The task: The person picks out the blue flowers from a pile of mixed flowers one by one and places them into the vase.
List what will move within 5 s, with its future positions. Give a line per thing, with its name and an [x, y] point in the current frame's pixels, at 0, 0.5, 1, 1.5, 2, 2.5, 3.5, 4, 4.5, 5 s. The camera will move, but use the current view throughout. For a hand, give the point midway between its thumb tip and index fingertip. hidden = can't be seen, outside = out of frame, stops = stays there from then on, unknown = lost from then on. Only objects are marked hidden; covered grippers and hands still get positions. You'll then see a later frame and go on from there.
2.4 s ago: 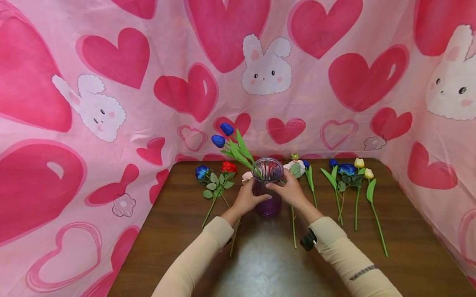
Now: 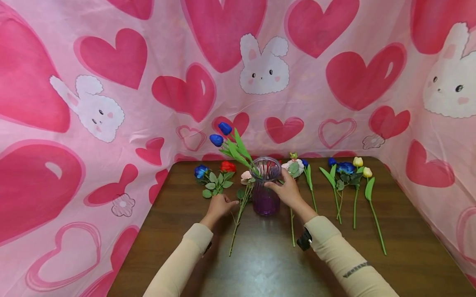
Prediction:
blue rose: [210, 182] [210, 182] [210, 182] [207, 181] [206, 173] [204, 159] [192, 141] [201, 131] [233, 124] [256, 128]
left hand: [234, 208] [234, 217] [229, 218] [227, 216] [226, 212] [225, 201] [222, 184] [232, 182] [252, 183] [266, 187]
right hand: [269, 176] [269, 176] [269, 176] [269, 175] [270, 176] [269, 176] [271, 175] [278, 166] [274, 154] [265, 154]

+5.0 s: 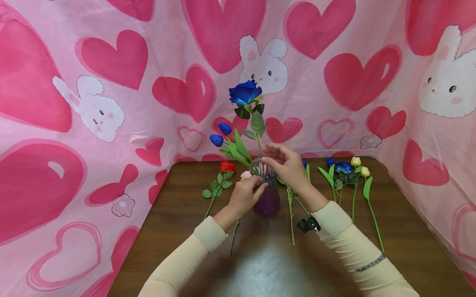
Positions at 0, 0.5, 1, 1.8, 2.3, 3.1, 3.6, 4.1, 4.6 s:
blue rose: [256, 128] [265, 129] [268, 131] [275, 119] [280, 102] [265, 118] [258, 128] [256, 134] [252, 139]
left hand: [265, 186] [270, 187] [271, 188] [256, 189] [261, 182] [266, 182] stops
right hand: [265, 153] [268, 156] [269, 156] [274, 146] [278, 129] [267, 141] [262, 150] [261, 157] [259, 160]

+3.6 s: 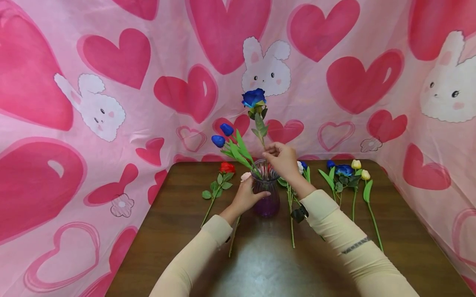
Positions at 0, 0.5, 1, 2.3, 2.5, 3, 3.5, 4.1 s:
blue rose: [260, 130] [258, 136] [254, 140] [252, 149] stops
right hand: [265, 152] [263, 158] [261, 162] [264, 169] [263, 170] [264, 167] [274, 153] [297, 163]

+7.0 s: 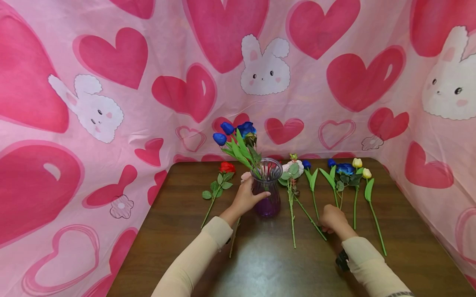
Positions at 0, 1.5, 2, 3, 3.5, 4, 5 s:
blue tulip: [312, 187] [315, 185] [319, 172] [319, 143] [312, 137] [307, 134] [286, 141]
left hand: [266, 183] [267, 183] [267, 183] [267, 183] [266, 183] [255, 183] [270, 161]
right hand: [324, 227] [322, 223] [318, 214] [309, 187] [301, 183] [294, 182] [279, 187]

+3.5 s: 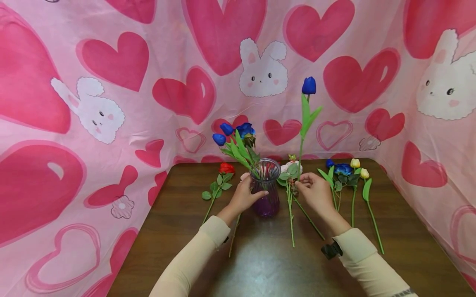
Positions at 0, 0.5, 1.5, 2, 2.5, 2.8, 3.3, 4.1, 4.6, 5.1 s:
blue tulip: [303, 132] [296, 130] [278, 135] [268, 138] [267, 139] [266, 135] [264, 120] [271, 127] [278, 137] [284, 144]
left hand: [264, 183] [254, 182] [268, 161] [270, 159] [268, 159] [267, 156] [265, 144] [269, 147] [274, 156] [276, 162]
right hand: [299, 182] [292, 181] [277, 186] [271, 189] [269, 191] [268, 192] [275, 189] [272, 183] stops

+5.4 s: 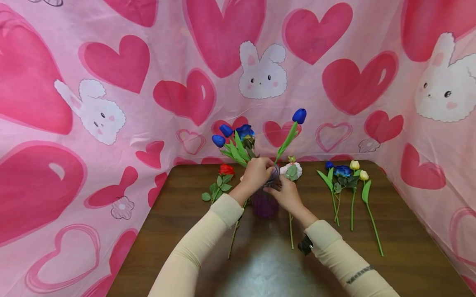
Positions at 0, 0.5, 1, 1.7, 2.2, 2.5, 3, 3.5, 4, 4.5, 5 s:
left hand: [275, 167] [275, 172] [275, 174] [275, 172] [275, 168] [267, 173] [254, 180] [254, 182] [259, 178] stops

